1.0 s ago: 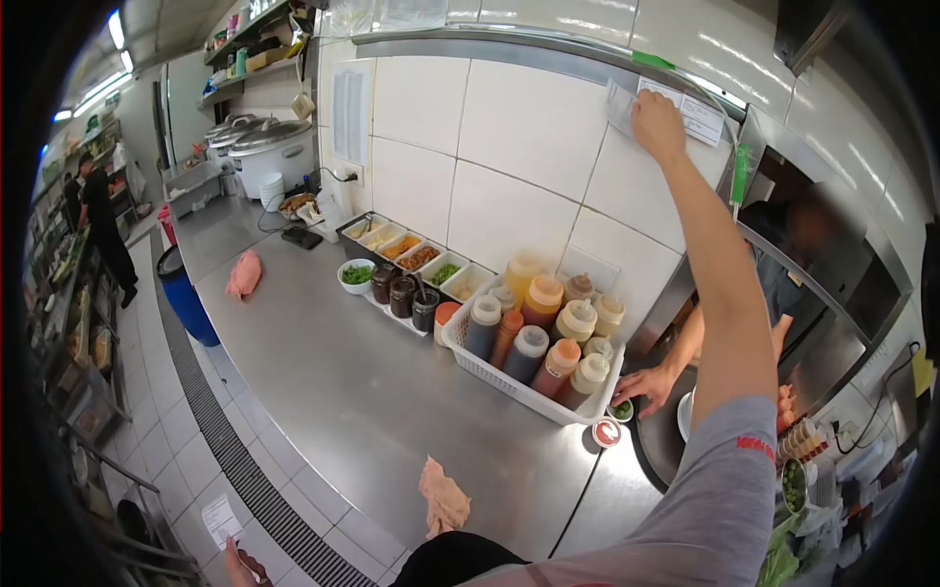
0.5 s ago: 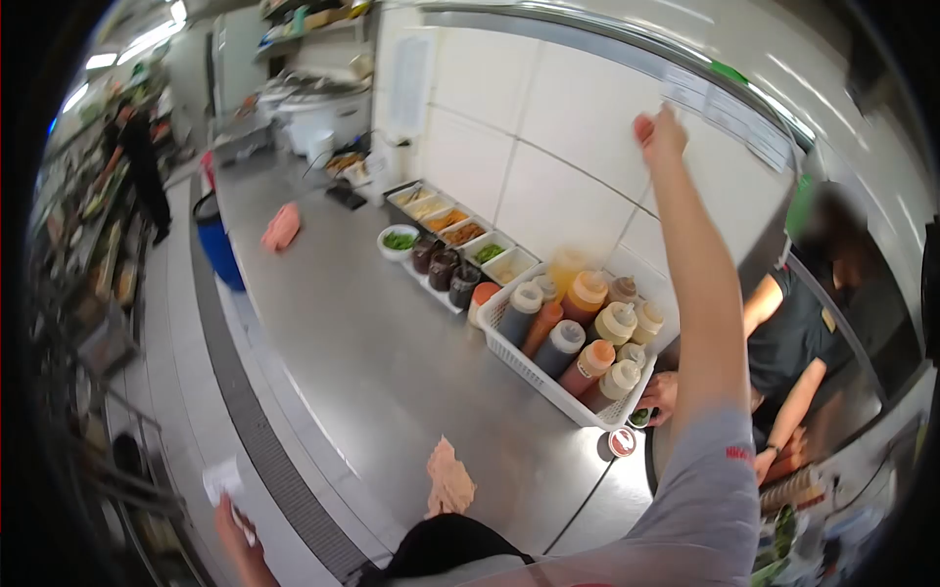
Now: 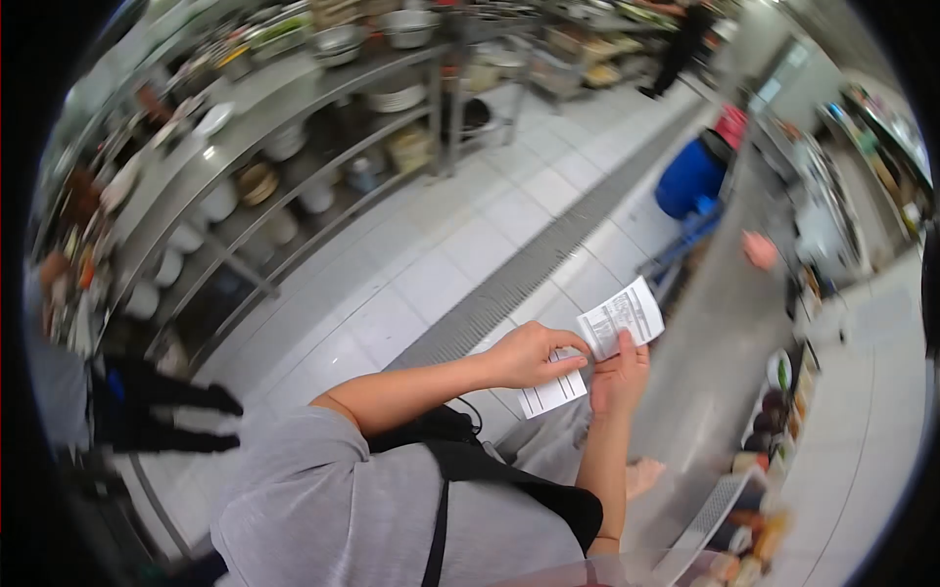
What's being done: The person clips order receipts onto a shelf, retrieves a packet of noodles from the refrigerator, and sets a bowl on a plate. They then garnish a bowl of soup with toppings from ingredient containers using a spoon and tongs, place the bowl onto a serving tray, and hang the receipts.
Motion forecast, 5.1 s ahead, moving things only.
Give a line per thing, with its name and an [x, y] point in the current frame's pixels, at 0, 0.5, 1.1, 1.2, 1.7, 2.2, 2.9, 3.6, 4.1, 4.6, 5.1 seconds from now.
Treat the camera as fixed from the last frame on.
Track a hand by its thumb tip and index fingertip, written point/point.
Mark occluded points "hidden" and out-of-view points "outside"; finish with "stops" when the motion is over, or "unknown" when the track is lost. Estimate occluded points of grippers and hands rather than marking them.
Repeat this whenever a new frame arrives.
white paper order receipt: [620, 317] [268, 325] [126, 278] [97, 237] hidden hidden hidden hidden hidden hidden hidden
white paper order receipt: [552, 390] [288, 359] [159, 305] [161, 267] [172, 184] [146, 193] [163, 161] [365, 89] [543, 288] [663, 170] [634, 9]
left hand: [573, 356]/[576, 348] [250, 341]/[245, 304] [125, 293]/[123, 285] [97, 246]/[92, 241] unknown
right hand: [622, 327]/[626, 309] [285, 332]/[281, 328] [157, 291]/[159, 292] [159, 260]/[160, 260] [172, 181]/[174, 182] [146, 185]/[149, 185] [164, 164]/[165, 158] [374, 97]/[379, 95] [528, 287]/[536, 297] [669, 171]/[673, 173] [639, 13]/[639, 15]

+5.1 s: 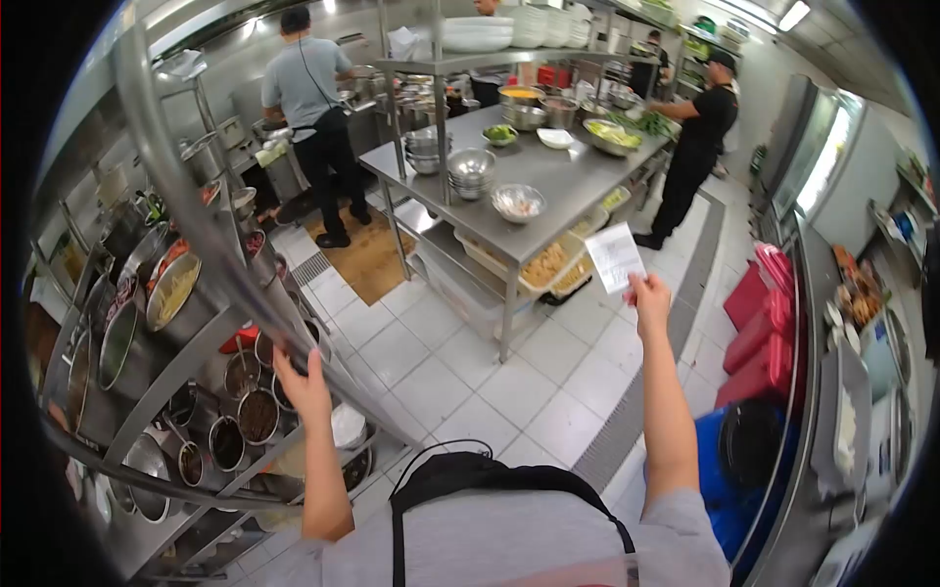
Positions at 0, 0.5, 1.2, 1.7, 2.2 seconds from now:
white paper order receipt: [615, 257] outside hidden hidden hidden
left hand: [311, 349]/[277, 336] [291, 345]/[267, 354] [315, 354]/[278, 350] outside outside
right hand: [632, 272]/[631, 276] outside [372, 256]/[368, 264] [455, 428]/[460, 423] [312, 521]/[312, 512]

